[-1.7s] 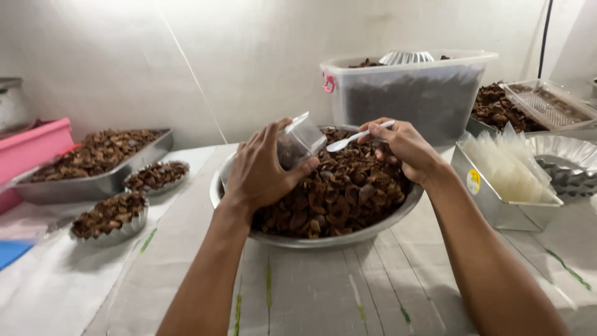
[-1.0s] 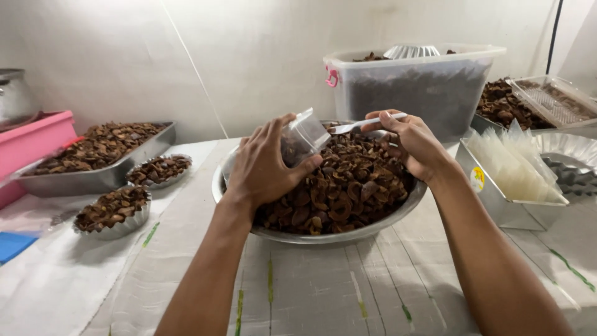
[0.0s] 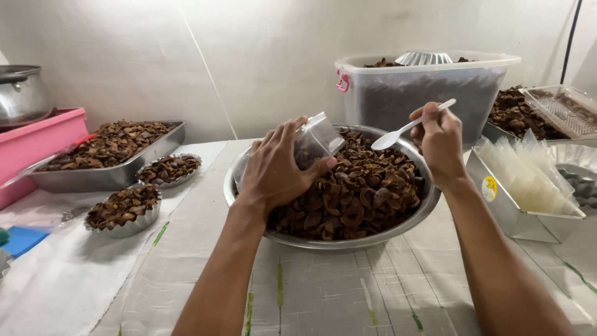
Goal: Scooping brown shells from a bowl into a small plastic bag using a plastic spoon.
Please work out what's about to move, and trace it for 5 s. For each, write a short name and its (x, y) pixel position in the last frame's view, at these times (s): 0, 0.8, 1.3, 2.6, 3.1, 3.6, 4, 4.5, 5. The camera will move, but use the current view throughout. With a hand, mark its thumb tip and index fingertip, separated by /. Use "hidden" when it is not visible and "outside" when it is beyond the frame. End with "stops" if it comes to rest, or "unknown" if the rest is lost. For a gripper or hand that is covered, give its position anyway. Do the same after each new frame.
white plastic spoon: (410, 125) (410, 138) (409, 137) (410, 135) (417, 128) (421, 140) (425, 135) (423, 132) (404, 105)
right hand: (431, 104)/(411, 118) (421, 124)/(404, 134) (428, 122)/(411, 130) (425, 122)/(413, 128) (428, 118)/(413, 122) (435, 126)/(421, 132) (441, 123)/(425, 129) (445, 120)/(431, 125) (433, 87)/(413, 95)

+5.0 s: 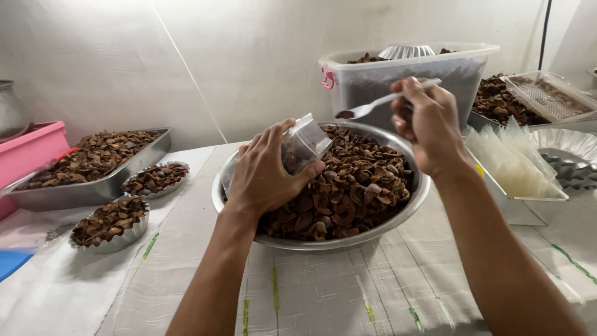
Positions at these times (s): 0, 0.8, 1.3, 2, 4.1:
white plastic spoon: (386, 99) (340, 102) (379, 123) (375, 122) hidden
right hand: (414, 80)/(395, 89) (351, 89)/(341, 97) (377, 118)/(374, 120) (377, 120)/(373, 118) unknown

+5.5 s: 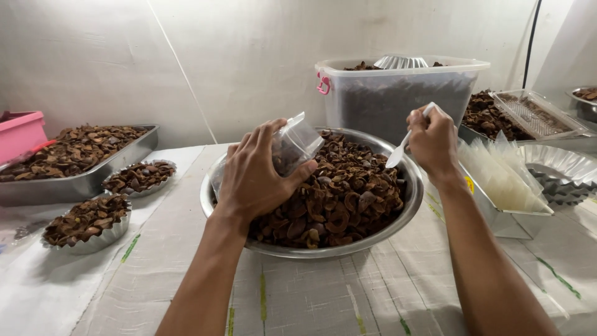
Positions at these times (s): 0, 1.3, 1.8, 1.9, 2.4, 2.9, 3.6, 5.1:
white plastic spoon: (409, 136) (395, 138) (485, 92) (548, 75) (548, 105) (382, 132) (386, 138) (386, 133)
right hand: (414, 113)/(407, 121) (405, 121)/(401, 126) (521, 76)/(509, 74) (572, 65)/(559, 65) (584, 85)/(568, 69) (392, 117)/(386, 123) (398, 121)/(393, 128) (398, 117)/(399, 127)

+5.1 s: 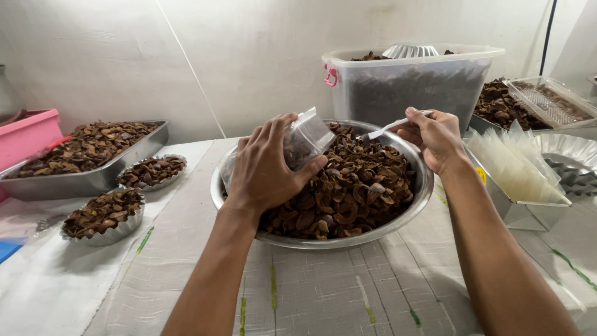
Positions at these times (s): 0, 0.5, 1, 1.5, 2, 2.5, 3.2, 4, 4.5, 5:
white plastic spoon: (395, 124) (343, 94) (332, 99) (347, 95) (369, 94) (406, 120) (394, 130) (399, 123) (400, 121) (373, 96)
right hand: (407, 107)/(408, 117) (356, 76)/(356, 77) (339, 82)/(341, 86) (364, 75)/(362, 79) (388, 74)/(383, 80) (421, 91)/(414, 98) (410, 106)/(405, 114) (416, 101)/(411, 110) (417, 100)/(412, 108) (388, 75)/(382, 81)

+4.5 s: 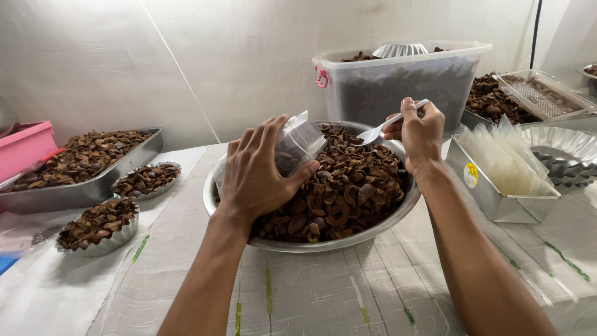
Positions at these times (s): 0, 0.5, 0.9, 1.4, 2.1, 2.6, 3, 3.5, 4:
white plastic spoon: (391, 120) (361, 97) (357, 102) (341, 107) (327, 122) (354, 113) (363, 124) (374, 127) (369, 130)
right hand: (406, 99)/(402, 107) (375, 76)/(369, 82) (370, 79)/(367, 86) (353, 92)/(350, 97) (332, 109)/(334, 109) (360, 92)/(361, 98) (364, 106)/(366, 113) (389, 106)/(384, 115) (376, 111)/(375, 120)

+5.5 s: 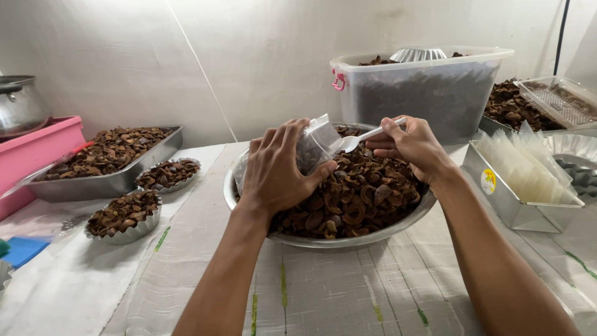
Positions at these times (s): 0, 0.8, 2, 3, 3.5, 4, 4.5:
white plastic spoon: (371, 133) (374, 135) (373, 135) (356, 128) (360, 124) (368, 121) (363, 129)
right hand: (385, 116)/(380, 128) (388, 115)/(387, 124) (384, 115)/(381, 129) (375, 111)/(370, 117) (377, 116)/(372, 116) (387, 111)/(382, 110) (381, 117)/(374, 118)

